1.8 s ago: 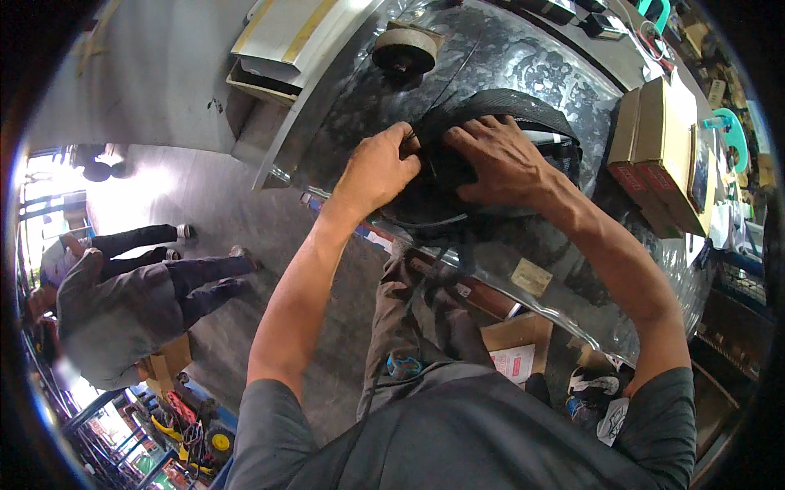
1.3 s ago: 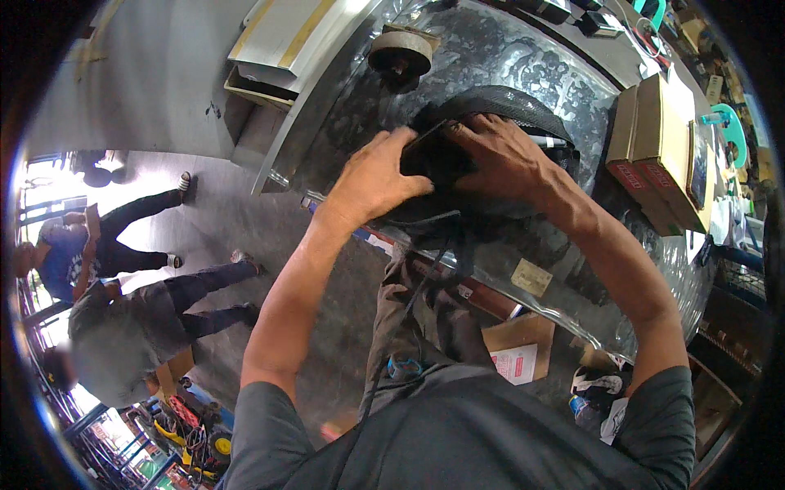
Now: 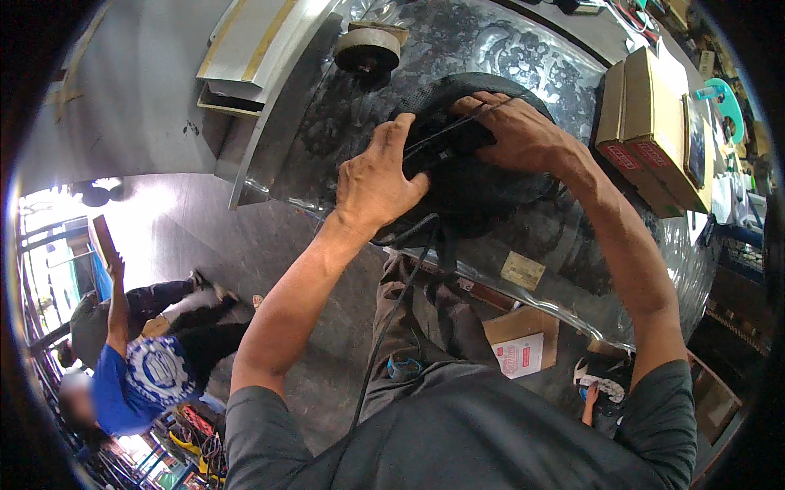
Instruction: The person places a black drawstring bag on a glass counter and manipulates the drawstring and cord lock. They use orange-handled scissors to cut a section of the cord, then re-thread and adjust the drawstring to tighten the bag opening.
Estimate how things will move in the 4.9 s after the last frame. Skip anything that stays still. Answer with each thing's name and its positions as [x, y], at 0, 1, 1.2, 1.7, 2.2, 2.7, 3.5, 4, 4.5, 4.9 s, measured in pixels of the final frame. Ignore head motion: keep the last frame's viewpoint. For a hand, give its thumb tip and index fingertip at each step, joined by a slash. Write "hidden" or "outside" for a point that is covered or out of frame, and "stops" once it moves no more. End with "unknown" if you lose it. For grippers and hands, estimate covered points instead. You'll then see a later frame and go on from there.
black mesh drawstring bag: [472, 153] [475, 155] [472, 154] [465, 153] [474, 149] [476, 148] [480, 151] [489, 144] stops
black zip tie: [451, 126] [422, 117] [429, 119] [439, 100] [401, 97] [401, 114] [401, 141] [376, 137] [481, 244] [693, 310]
black zip tie: [456, 127] hidden hidden hidden [399, 109] hidden hidden [361, 135] [447, 242] [623, 100]
left hand: [418, 177]/[405, 116] [420, 162]/[396, 101] [407, 175]/[403, 106] [410, 166]/[409, 101] [393, 143]/[388, 118] [396, 163]/[404, 104] [422, 179]/[407, 115] [378, 163]/[372, 133] [430, 256]/[428, 252] [675, 188]/[654, 209]
right hand: [489, 149]/[455, 103] [481, 147]/[452, 101] [482, 147]/[454, 100] [480, 165]/[472, 128] [427, 181]/[446, 164] [449, 173]/[464, 168] [462, 167]/[476, 175] [552, 256]/[555, 247] [487, 245]/[459, 222] [716, 308]/[715, 285]

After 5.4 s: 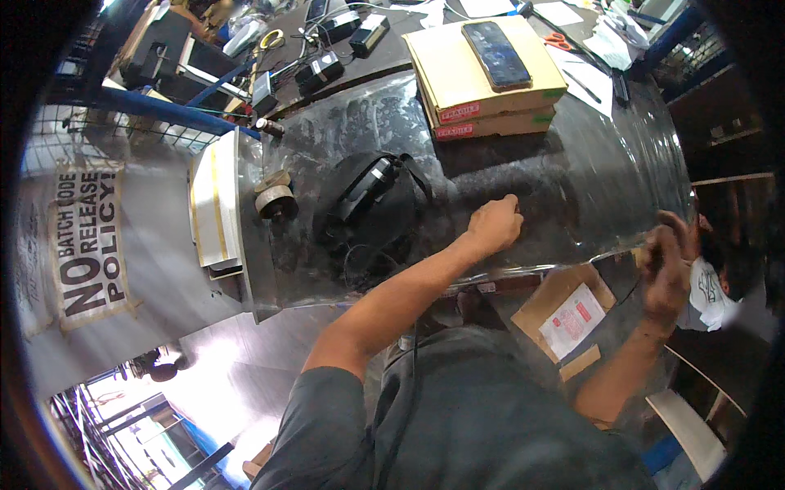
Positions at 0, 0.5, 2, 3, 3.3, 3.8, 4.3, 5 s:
black zip tie: [632, 292] [521, 232] [381, 190] [390, 203] hidden hidden hidden [380, 181]
left hand: [515, 212]/[512, 205] [494, 204]/[494, 180] [375, 177]/[376, 172] [379, 183]/[377, 176] [382, 179]/[386, 177] [376, 168]/[376, 169] [374, 181]/[363, 169] [362, 167]/[359, 170]
right hand: [654, 237]/[652, 220] [523, 218]/[516, 215] [382, 196]/[378, 193] [392, 194]/[394, 194] [396, 189]/[392, 186] [388, 177]/[392, 169] [391, 178]/[395, 177] [383, 175]/[390, 176]

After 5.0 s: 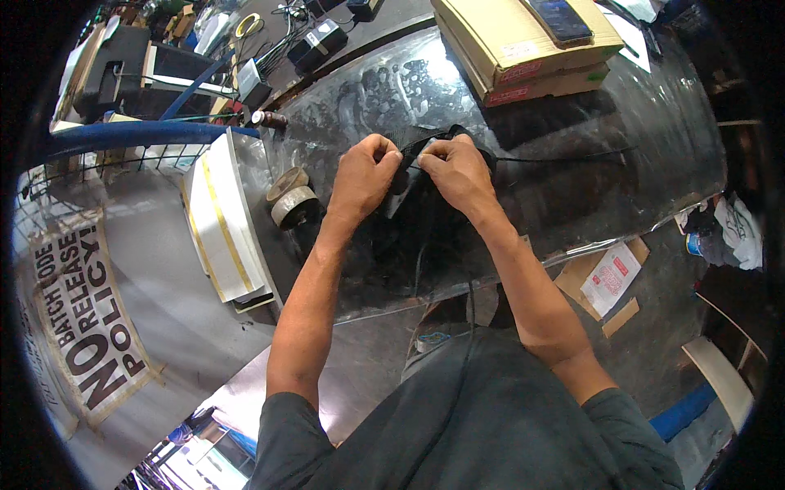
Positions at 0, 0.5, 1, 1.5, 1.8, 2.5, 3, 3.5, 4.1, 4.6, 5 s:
left hand: [396, 153]/[391, 156] [401, 153]/[397, 154] [402, 155]/[397, 150] [393, 155]/[394, 147] [395, 156]/[398, 149] [395, 155]/[399, 147] [405, 158]/[405, 144] [406, 156]/[408, 146] stops

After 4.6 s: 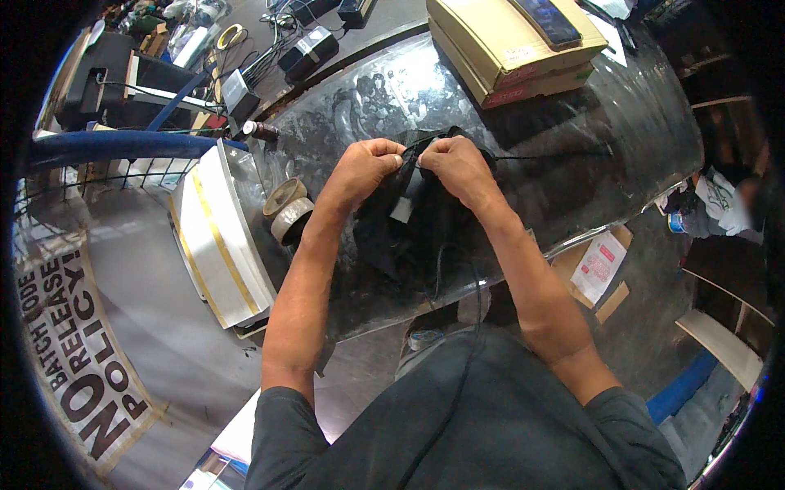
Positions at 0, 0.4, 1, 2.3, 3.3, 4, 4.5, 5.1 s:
black mesh drawstring bag: [420, 208] [419, 209] [418, 210] [401, 214] [403, 205] [400, 204] [405, 202] [413, 218]
black zip tie: [415, 164] [414, 165] [415, 164] [420, 155] [405, 159] [400, 157] [438, 175] [455, 185]
left hand: [399, 162]/[406, 157] [397, 162]/[407, 157] [408, 162]/[411, 154] [394, 153]/[399, 156] [388, 153]/[398, 154] [392, 152]/[399, 152] [385, 141]/[384, 146] [374, 125]/[374, 121]
right hand: [425, 160]/[425, 165] [423, 160]/[425, 167] [423, 160]/[422, 162] [429, 154]/[434, 155] [414, 156]/[420, 164] [411, 158]/[416, 163] [473, 188]/[479, 174] [506, 229]/[511, 215]

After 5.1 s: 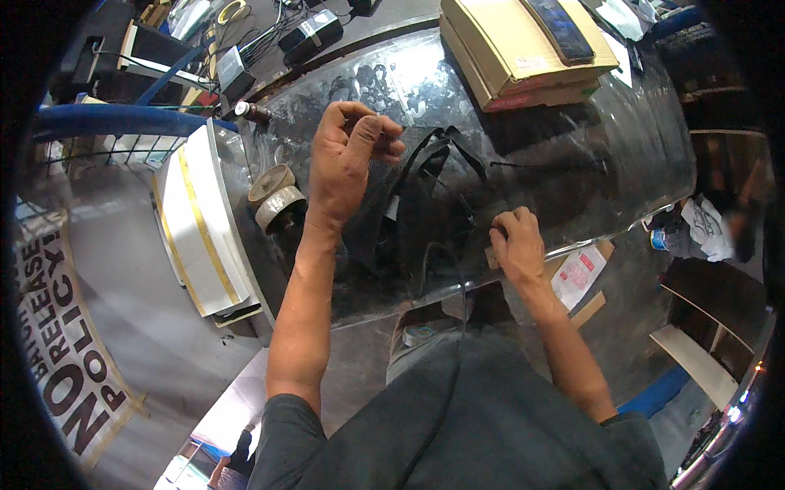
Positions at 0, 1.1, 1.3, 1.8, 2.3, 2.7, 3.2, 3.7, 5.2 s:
black zip tie: [448, 186] [463, 184] [457, 177] [448, 175] [446, 175] [458, 169] [475, 171] [483, 171] [475, 176]
left hand: [374, 119]/[374, 114] [433, 172]/[436, 169] [446, 171]/[448, 173] [445, 170]/[441, 179] [440, 170]/[440, 179] [453, 167]/[453, 174] [466, 164]/[459, 170] [479, 165]/[474, 174] [471, 174]/[468, 185]
right hand: [493, 234]/[500, 220] [495, 188]/[487, 175] [479, 180]/[476, 165] [458, 179]/[459, 164] [456, 177]/[456, 163] [473, 170]/[468, 157] [502, 172]/[500, 162] [497, 174]/[495, 163] [481, 182]/[484, 171]

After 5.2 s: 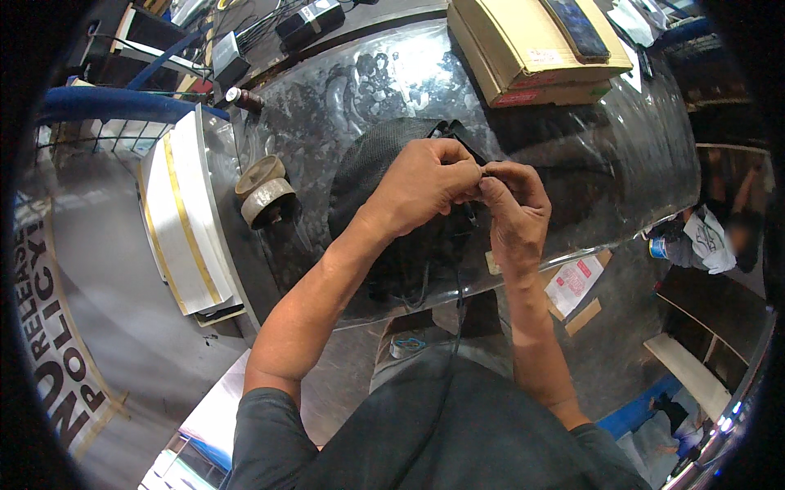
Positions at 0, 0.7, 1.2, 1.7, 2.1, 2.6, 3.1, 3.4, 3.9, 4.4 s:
black mesh drawstring bag: [405, 208] [405, 208] [405, 208] [405, 208] [405, 208] [405, 208] [395, 206] [391, 208] [392, 216] [375, 229]
black zip tie: [482, 174] [488, 173] [488, 183] [475, 190] [468, 193] [463, 190] [461, 179] [478, 184] [430, 139] [436, 124]
left hand: [478, 170]/[474, 183] [482, 173]/[478, 182] [481, 187]/[483, 172] [448, 182]/[448, 168] [454, 193]/[457, 178] [431, 177]/[433, 165] [406, 157]/[405, 147] [404, 156]/[405, 146] [409, 153]/[410, 142] [414, 149]/[413, 139]
right hand: [488, 181]/[492, 168] [493, 182]/[489, 172] [496, 178]/[492, 181] [502, 203]/[499, 206] [478, 193]/[481, 207] [491, 210]/[499, 220] [514, 204]/[527, 215] [553, 219]/[562, 228] [455, 159]/[461, 124] [416, 137]/[415, 139]

